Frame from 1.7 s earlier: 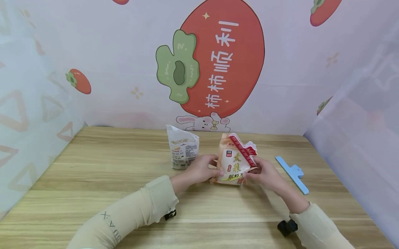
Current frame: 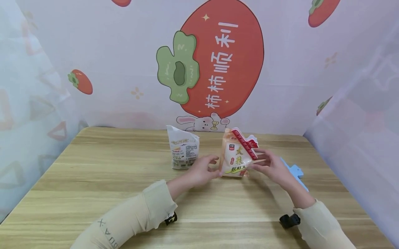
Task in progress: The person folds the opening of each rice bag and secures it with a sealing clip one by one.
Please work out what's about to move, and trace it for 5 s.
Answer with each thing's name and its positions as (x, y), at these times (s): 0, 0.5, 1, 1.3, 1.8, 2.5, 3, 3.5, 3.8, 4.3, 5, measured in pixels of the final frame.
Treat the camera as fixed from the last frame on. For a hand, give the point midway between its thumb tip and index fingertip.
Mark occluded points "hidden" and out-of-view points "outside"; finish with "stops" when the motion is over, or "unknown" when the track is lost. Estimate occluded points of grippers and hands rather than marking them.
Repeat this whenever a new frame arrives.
white rice bag: (184, 149) (184, 149) (184, 149) (184, 149) (184, 149) (185, 149) (184, 152) (184, 156) (186, 161) (192, 171) (204, 186)
left hand: (222, 166) (200, 171) (169, 160) (164, 157) (170, 151) (177, 151) (177, 153) (178, 158) (180, 162) (185, 172) (197, 187)
right hand: (253, 157) (260, 161) (237, 159) (222, 155) (204, 151) (196, 152) (195, 154) (196, 157) (198, 162) (205, 173) (217, 187)

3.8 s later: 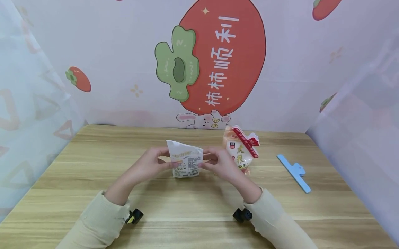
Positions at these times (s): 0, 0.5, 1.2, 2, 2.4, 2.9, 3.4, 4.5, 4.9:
white rice bag: (186, 160) (191, 170) (204, 186) (210, 190) stops
left hand: (179, 161) (185, 171) (196, 187) (202, 189) (202, 177) (211, 180) (211, 180) (211, 178) (209, 174)
right hand: (198, 161) (205, 172) (217, 187) (223, 187) (224, 181) (216, 177) (212, 180) (211, 181) (216, 183)

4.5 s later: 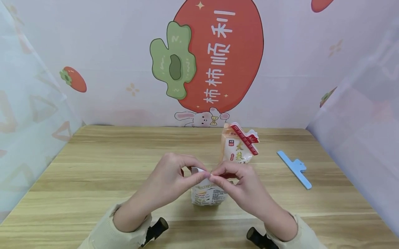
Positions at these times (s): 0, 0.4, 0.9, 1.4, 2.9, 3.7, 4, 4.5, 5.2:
white rice bag: (208, 189) (208, 189) (207, 190) (207, 188) (206, 190) (203, 188) (203, 188) stops
left hand: (209, 177) (207, 173) (213, 178) (209, 176) (212, 180) (208, 178) (203, 177) (202, 171) (198, 171)

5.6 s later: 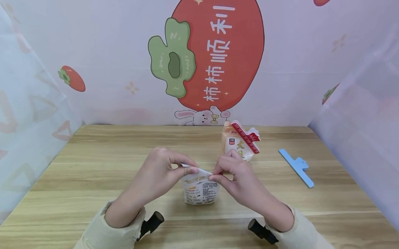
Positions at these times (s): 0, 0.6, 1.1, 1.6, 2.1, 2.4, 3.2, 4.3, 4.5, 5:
right hand: (212, 181) (211, 181) (220, 178) (234, 173) (249, 162) (268, 151) (297, 139) (307, 150) (306, 154) (303, 160)

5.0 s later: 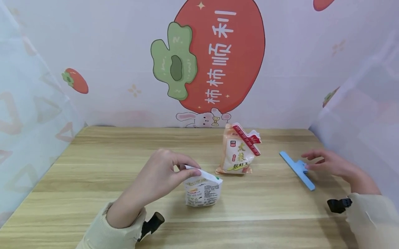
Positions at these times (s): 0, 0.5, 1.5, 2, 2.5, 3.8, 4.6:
blue sealing clip: (299, 169) (301, 170) (301, 169) (298, 161) (294, 150) (257, 156) (241, 172)
right hand: (304, 162) (303, 165) (301, 161) (303, 155) (303, 146) (267, 154) (247, 170)

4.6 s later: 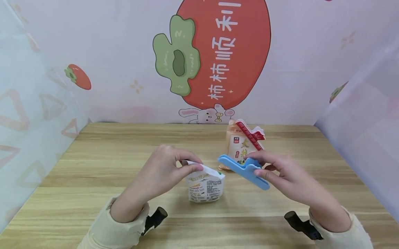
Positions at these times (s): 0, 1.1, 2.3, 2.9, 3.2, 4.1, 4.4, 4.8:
blue sealing clip: (245, 171) (239, 180) (235, 180) (233, 179) (231, 178) (226, 179) stops
left hand: (202, 169) (202, 169) (202, 169) (202, 168) (202, 169) (203, 172) (195, 171) (192, 168)
right hand: (251, 167) (244, 179) (238, 178) (236, 176) (235, 175) (231, 176) stops

